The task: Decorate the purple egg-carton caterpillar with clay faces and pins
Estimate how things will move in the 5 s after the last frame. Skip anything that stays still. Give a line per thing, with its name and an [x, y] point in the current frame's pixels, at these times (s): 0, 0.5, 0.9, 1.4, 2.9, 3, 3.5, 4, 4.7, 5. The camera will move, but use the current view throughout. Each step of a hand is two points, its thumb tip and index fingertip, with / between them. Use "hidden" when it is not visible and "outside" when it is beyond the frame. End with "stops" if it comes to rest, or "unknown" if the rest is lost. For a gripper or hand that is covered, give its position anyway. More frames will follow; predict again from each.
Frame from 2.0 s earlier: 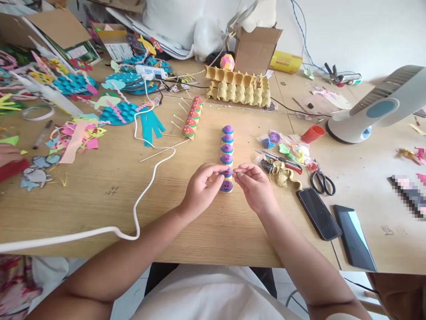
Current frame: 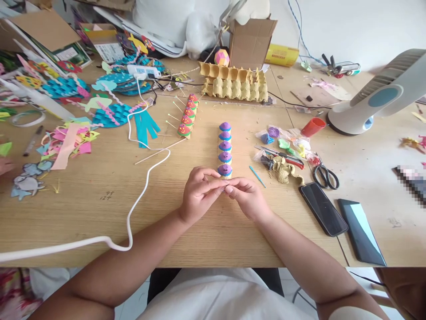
left hand: [222, 185]/[228, 182] [219, 180]/[224, 173] [219, 180]/[225, 174] [218, 180]/[225, 175] [227, 188]/[229, 182] [227, 188]/[229, 184] [224, 185]/[228, 178] stops
right hand: [226, 187]/[224, 186] [229, 184]/[228, 187] [228, 183]/[225, 188] [228, 184]/[223, 184] [229, 181]/[226, 199] [228, 181]/[226, 200] [227, 182]/[223, 189] [231, 179]/[226, 185] [232, 178]/[227, 187] [236, 174]/[228, 194]

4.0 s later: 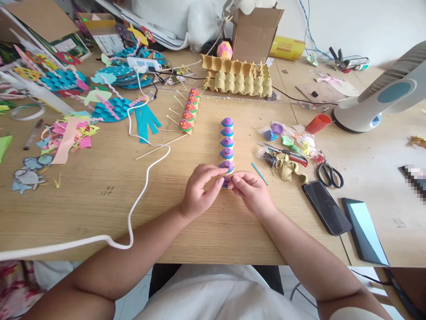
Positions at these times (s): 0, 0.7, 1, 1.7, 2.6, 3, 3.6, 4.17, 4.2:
left hand: [222, 178]/[227, 171] [222, 179]/[228, 173] [223, 179]/[229, 174] [227, 182]/[228, 182] [226, 182]/[228, 183] [222, 179]/[227, 175] stops
right hand: [234, 176]/[228, 182] [234, 174]/[229, 184] [238, 171]/[231, 190] [238, 174]/[223, 193] [233, 177]/[228, 184] [233, 177]/[230, 183] [236, 174]/[237, 179] [237, 173]/[233, 180] [238, 172]/[232, 181]

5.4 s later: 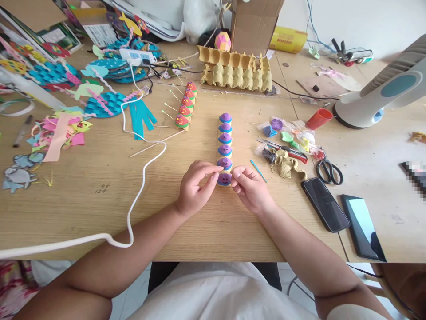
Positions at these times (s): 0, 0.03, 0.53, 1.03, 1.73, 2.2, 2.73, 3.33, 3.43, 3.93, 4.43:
left hand: [217, 174]/[223, 170] [217, 174]/[223, 170] [217, 173]/[223, 170] [217, 174]/[222, 170] [219, 175]/[225, 172] [226, 181]/[227, 179] [221, 178]/[227, 173] [220, 176]/[225, 173] [220, 176]/[225, 173] [219, 177]/[225, 174] [225, 181]/[227, 179]
right hand: [234, 169]/[233, 177] [233, 170]/[233, 177] [235, 169]/[233, 177] [234, 168]/[232, 180] [234, 168]/[229, 182] [227, 173]/[227, 190] [229, 174]/[228, 180] [227, 176]/[228, 179] [230, 173]/[229, 180] [228, 175]/[228, 179] [227, 175]/[225, 188]

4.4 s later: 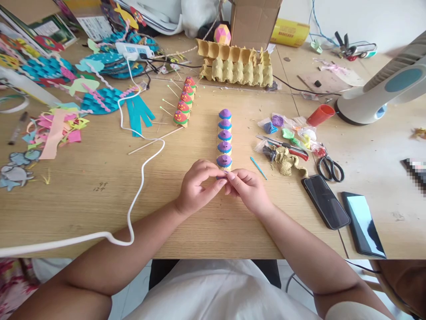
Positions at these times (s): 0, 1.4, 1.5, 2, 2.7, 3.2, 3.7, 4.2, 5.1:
left hand: [224, 179]/[226, 177] [225, 175]/[226, 174] [225, 176]/[226, 175] [225, 177]/[226, 176] [225, 176]/[226, 177] [223, 176]/[222, 177] [223, 178]/[222, 177] [211, 165]/[208, 164] [221, 173]/[224, 173]
right hand: [227, 173]/[225, 185] [230, 173]/[229, 179] stops

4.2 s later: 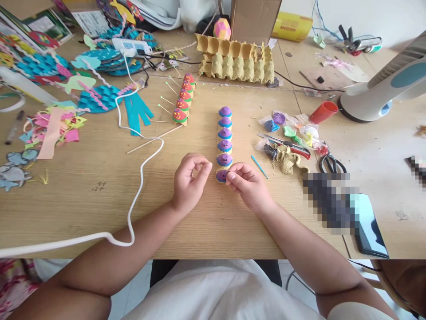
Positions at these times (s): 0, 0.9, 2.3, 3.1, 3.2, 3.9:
left hand: [211, 164]/[208, 164] [221, 172]/[224, 172] [223, 174]/[226, 169] [224, 176]/[228, 165] [226, 177]/[228, 170] [224, 174]/[224, 176]

